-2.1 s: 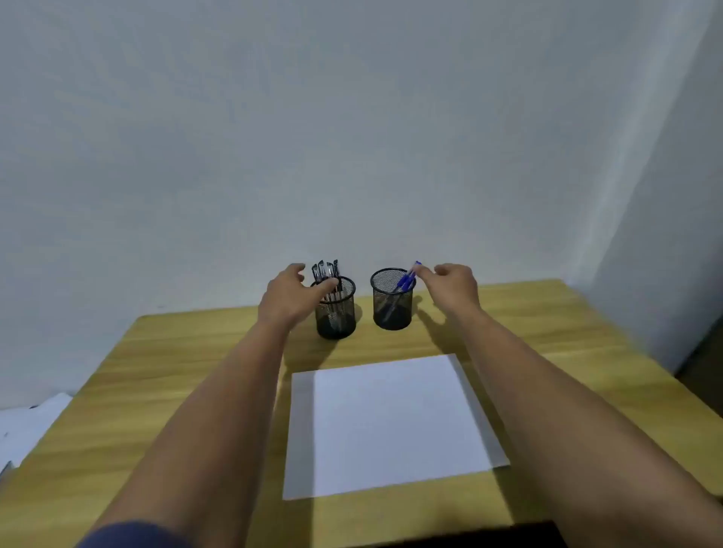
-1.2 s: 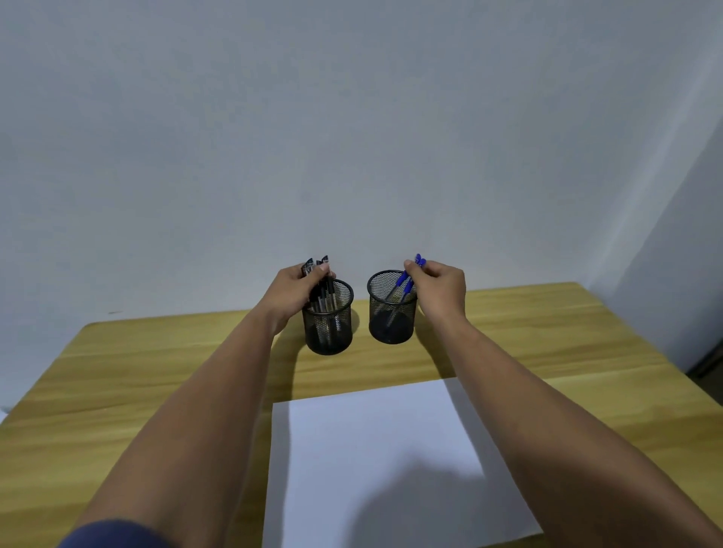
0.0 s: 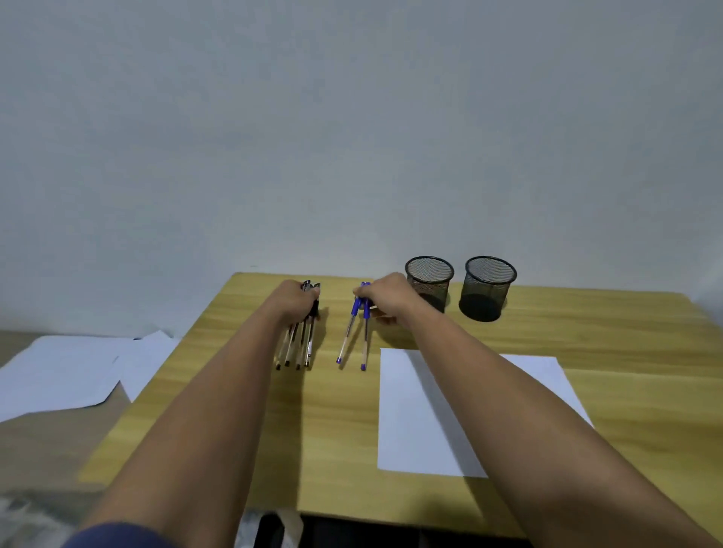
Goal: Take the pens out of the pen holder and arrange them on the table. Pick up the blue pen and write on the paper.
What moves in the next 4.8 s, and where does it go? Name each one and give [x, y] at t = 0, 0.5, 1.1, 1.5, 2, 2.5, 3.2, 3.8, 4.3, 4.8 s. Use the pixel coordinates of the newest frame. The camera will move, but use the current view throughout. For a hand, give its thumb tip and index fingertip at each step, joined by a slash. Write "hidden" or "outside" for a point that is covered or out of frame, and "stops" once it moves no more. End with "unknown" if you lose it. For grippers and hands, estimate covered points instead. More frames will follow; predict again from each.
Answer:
blue pen: [366, 327] [326, 343] [322, 342] [345, 334] [428, 308] [503, 294] [530, 277] [505, 343] [478, 364] [475, 349]
blue pen: [351, 323] [319, 340] stops
bunch of black pens: [299, 327] [284, 344] [285, 341] [280, 345] stops
blue pen cap: hidden hidden hidden hidden hidden hidden [388, 325] [380, 351] stops
white sheet of paper: [480, 411] [480, 411] [480, 411] [480, 411] [480, 411] [480, 411] [480, 411] [480, 411] [504, 410] [507, 404]
left hand: [316, 287]/[314, 309] [304, 316]/[284, 307] [287, 319]/[279, 309] [296, 319]/[287, 301] [390, 306]/[391, 302] [459, 309]/[451, 322] [387, 330]/[383, 337] [387, 362]/[383, 335] [422, 393]/[403, 348] [424, 398]/[402, 343]
right hand: [355, 294]/[364, 302] [336, 319]/[347, 319] [320, 333]/[339, 331] [336, 321]/[351, 323] [431, 299]/[426, 303] [491, 282]/[486, 292] [519, 272]/[514, 279] [489, 336]/[478, 332] [459, 377]/[461, 353] [461, 344]/[453, 325]

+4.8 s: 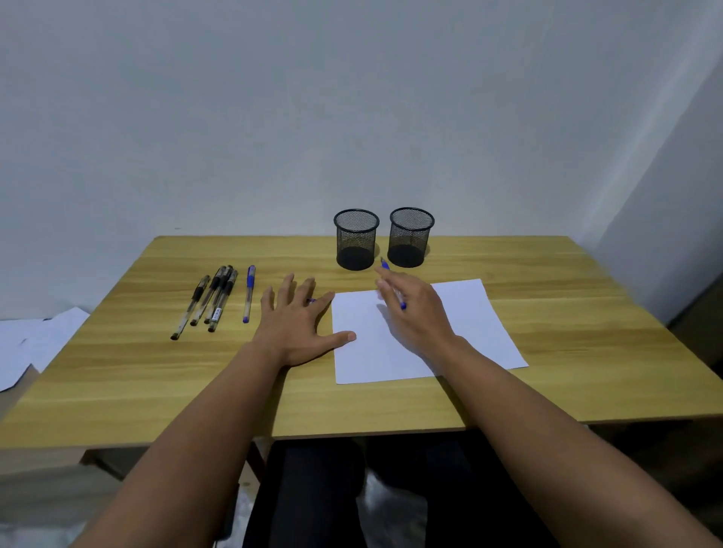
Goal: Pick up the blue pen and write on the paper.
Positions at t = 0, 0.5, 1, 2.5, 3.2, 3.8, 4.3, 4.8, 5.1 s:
blue pen: [393, 285] [363, 290] [363, 290] [364, 288] [369, 286] [370, 288] [380, 280] stops
right hand: [381, 283]/[376, 267] [351, 286]/[348, 284] [346, 291]/[350, 293] [339, 291]/[340, 297] [346, 292]/[349, 298] [346, 293]/[349, 299] [357, 285]/[355, 290] [350, 295]/[355, 298] [349, 295]/[352, 297]

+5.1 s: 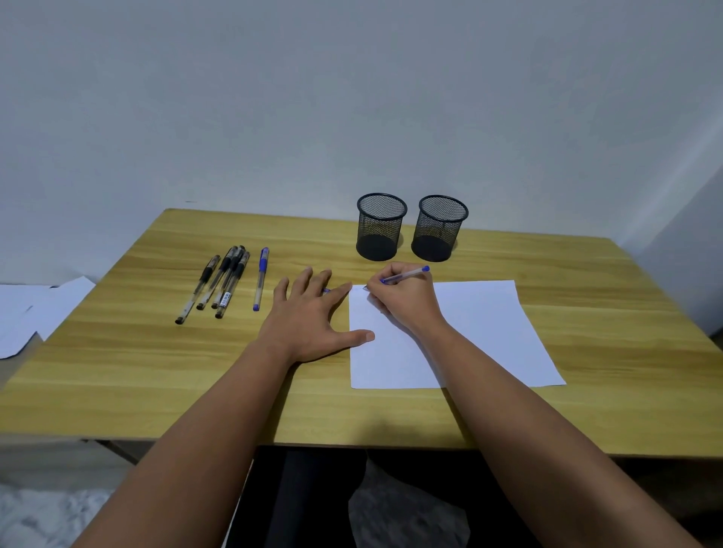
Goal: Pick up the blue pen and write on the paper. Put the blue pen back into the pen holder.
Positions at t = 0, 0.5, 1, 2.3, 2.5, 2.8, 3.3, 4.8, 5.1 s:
blue pen: [399, 277] [398, 277] [415, 269] [396, 268] [396, 269] [402, 257] [423, 264] [446, 207] [443, 215]
blue pen cap: [328, 290] [328, 290] [328, 290] [344, 262] [349, 265] [369, 251] [400, 245] hidden hidden
left hand: [371, 332]/[350, 279] [371, 333]/[350, 280] [370, 333]/[350, 281] [333, 265]/[337, 259] [345, 267]/[350, 261] [351, 246]/[361, 244] [389, 236]/[394, 237] [464, 227]/[421, 218] [411, 187]/[388, 173]
right hand: [369, 287]/[372, 290] [372, 290]/[377, 291] [384, 277]/[387, 278] [387, 266]/[387, 269] [389, 266]/[387, 269] [405, 256]/[398, 256] [422, 274]/[423, 271] [457, 196]/[456, 190] [449, 170]/[444, 165]

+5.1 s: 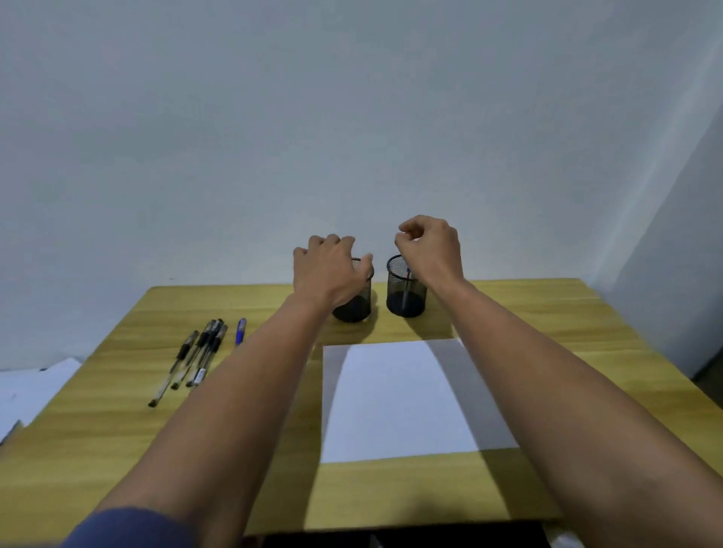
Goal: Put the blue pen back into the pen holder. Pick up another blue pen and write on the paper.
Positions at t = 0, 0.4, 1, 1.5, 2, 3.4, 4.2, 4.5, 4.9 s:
blue pen: [239, 333] [246, 332] [255, 330] [357, 269] [435, 265] [384, 335] stops
blue pen cap: hidden hidden hidden hidden [313, 326] [284, 344] stops
left hand: [369, 255]/[350, 242] [230, 318]/[238, 302] [237, 327]/[244, 313] [334, 294]/[321, 316] [315, 327]/[304, 353] [329, 376]/[325, 354] stops
right hand: [403, 237]/[400, 231] [268, 322]/[273, 326] [255, 332]/[274, 340] [342, 277]/[341, 286] [421, 266]/[417, 276] [355, 321]/[356, 340] [351, 330]/[356, 348] [352, 331]/[360, 350] [358, 331]/[362, 350]

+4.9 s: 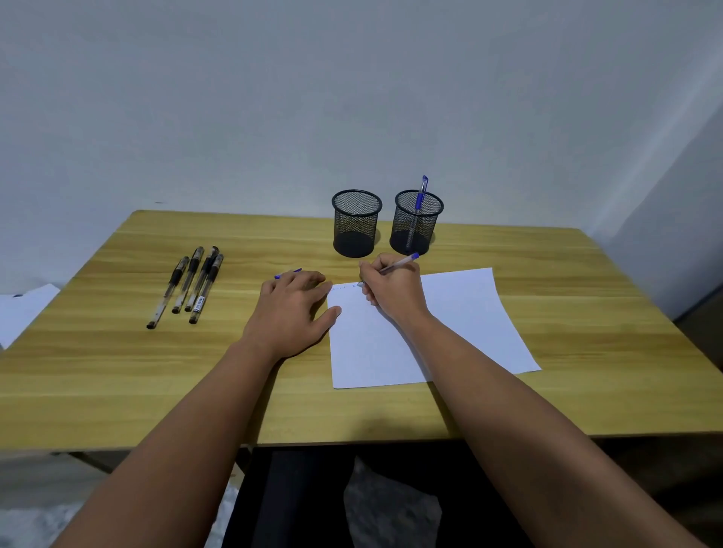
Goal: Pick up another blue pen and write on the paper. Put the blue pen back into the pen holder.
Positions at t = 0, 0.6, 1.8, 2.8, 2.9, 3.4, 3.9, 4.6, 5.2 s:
blue pen: [391, 268] [390, 269] [394, 264] [398, 252] [392, 255] [363, 267] [368, 268] [433, 199] [431, 181]
blue pen cap: [287, 273] [287, 273] [287, 273] [290, 274] [294, 274] [318, 263] [336, 264] hidden hidden
left hand: [335, 308]/[329, 288] [335, 308]/[328, 287] [335, 309]/[328, 288] [288, 278]/[282, 272] [285, 275]/[282, 271] [307, 262]/[309, 260] [324, 261]/[328, 258] [409, 167]/[403, 152] [435, 224]/[401, 209]
right hand: [363, 265]/[367, 284] [363, 264]/[365, 281] [372, 266]/[382, 284] [394, 242]/[392, 251] [392, 247]/[385, 253] [367, 270]/[365, 266] [373, 272]/[371, 268] [427, 213]/[429, 205] [425, 190]/[429, 193]

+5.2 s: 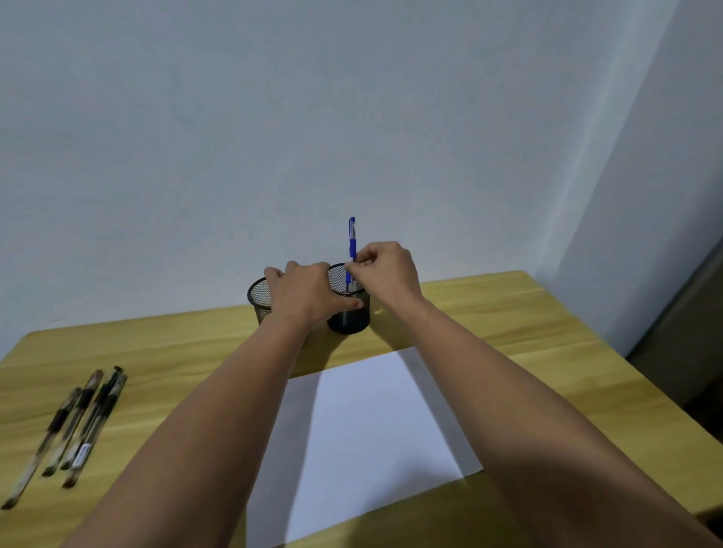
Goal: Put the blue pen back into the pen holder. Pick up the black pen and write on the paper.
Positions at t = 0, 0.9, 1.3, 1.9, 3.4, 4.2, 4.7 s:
blue pen: [352, 255] [351, 283] stops
black pen: [96, 429] [96, 429] [90, 432] [148, 390] [308, 311] [346, 320] [339, 394]
black pen cap: hidden hidden hidden hidden hidden [215, 384] [194, 392]
left hand: [364, 302]/[329, 287] [103, 357]/[110, 340] [95, 391]/[105, 378] [104, 376]/[113, 336] [282, 340]/[275, 373] [212, 381]/[205, 388] [258, 425]/[254, 404]
right hand: [348, 266]/[352, 269] [175, 352]/[174, 360] [90, 411]/[121, 404] [132, 379]/[160, 380] [296, 306]/[285, 331] [317, 315]/[321, 326] [330, 379]/[335, 356]

